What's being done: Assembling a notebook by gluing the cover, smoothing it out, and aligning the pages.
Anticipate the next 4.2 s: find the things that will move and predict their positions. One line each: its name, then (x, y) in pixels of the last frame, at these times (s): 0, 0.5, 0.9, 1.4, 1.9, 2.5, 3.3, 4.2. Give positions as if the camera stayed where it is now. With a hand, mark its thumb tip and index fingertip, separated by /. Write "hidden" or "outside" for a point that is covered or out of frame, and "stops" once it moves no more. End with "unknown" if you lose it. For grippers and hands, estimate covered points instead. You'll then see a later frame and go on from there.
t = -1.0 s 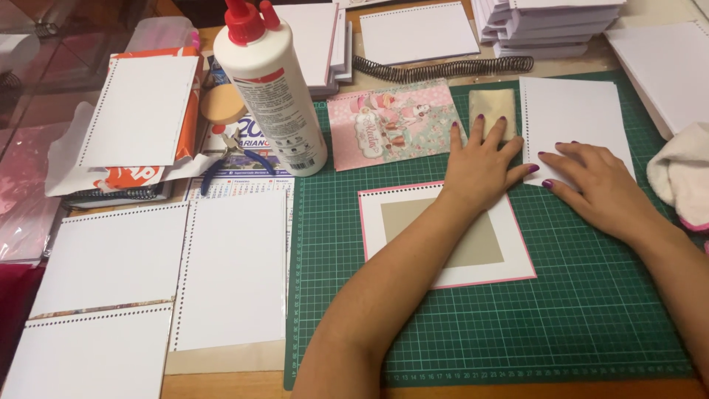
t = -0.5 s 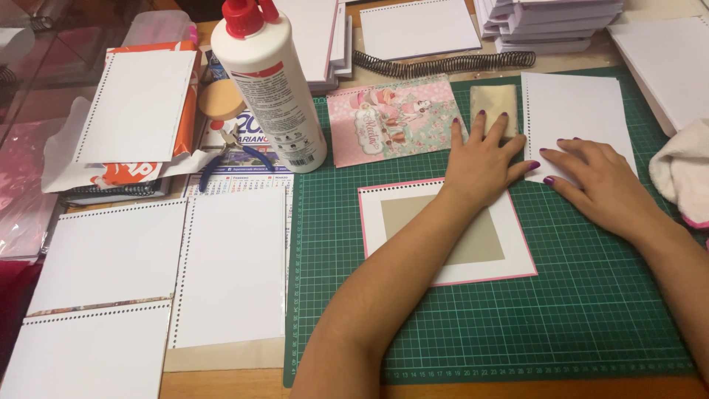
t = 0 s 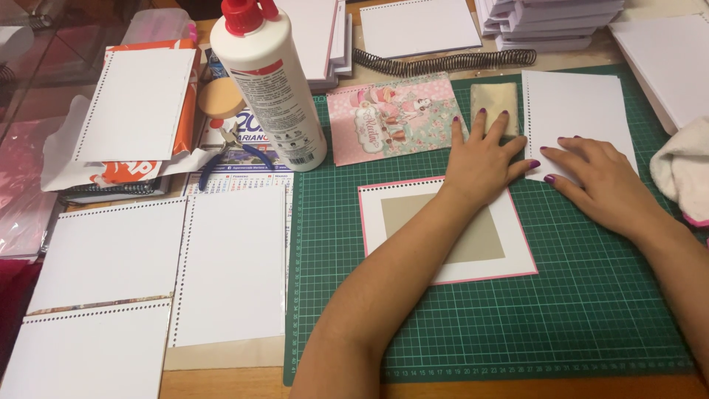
pink-edged notebook cover with grey board center: (444, 229) (444, 229) (444, 229) (444, 229) (444, 229) (438, 221) (430, 217) (437, 217)
left hand: (535, 164)/(522, 140) (538, 167)/(525, 137) (543, 175)/(534, 140) (538, 180)/(534, 140) (540, 186)/(541, 145) (495, 185)/(498, 152) (394, 162)/(387, 126) (419, 202)/(409, 173)
right hand: (553, 182)/(544, 152) (552, 181)/(543, 151) (553, 183)/(545, 151) (552, 179)/(547, 149) (552, 179)/(547, 149) (537, 186)/(533, 153) (524, 139)/(511, 99) (475, 170)/(478, 118)

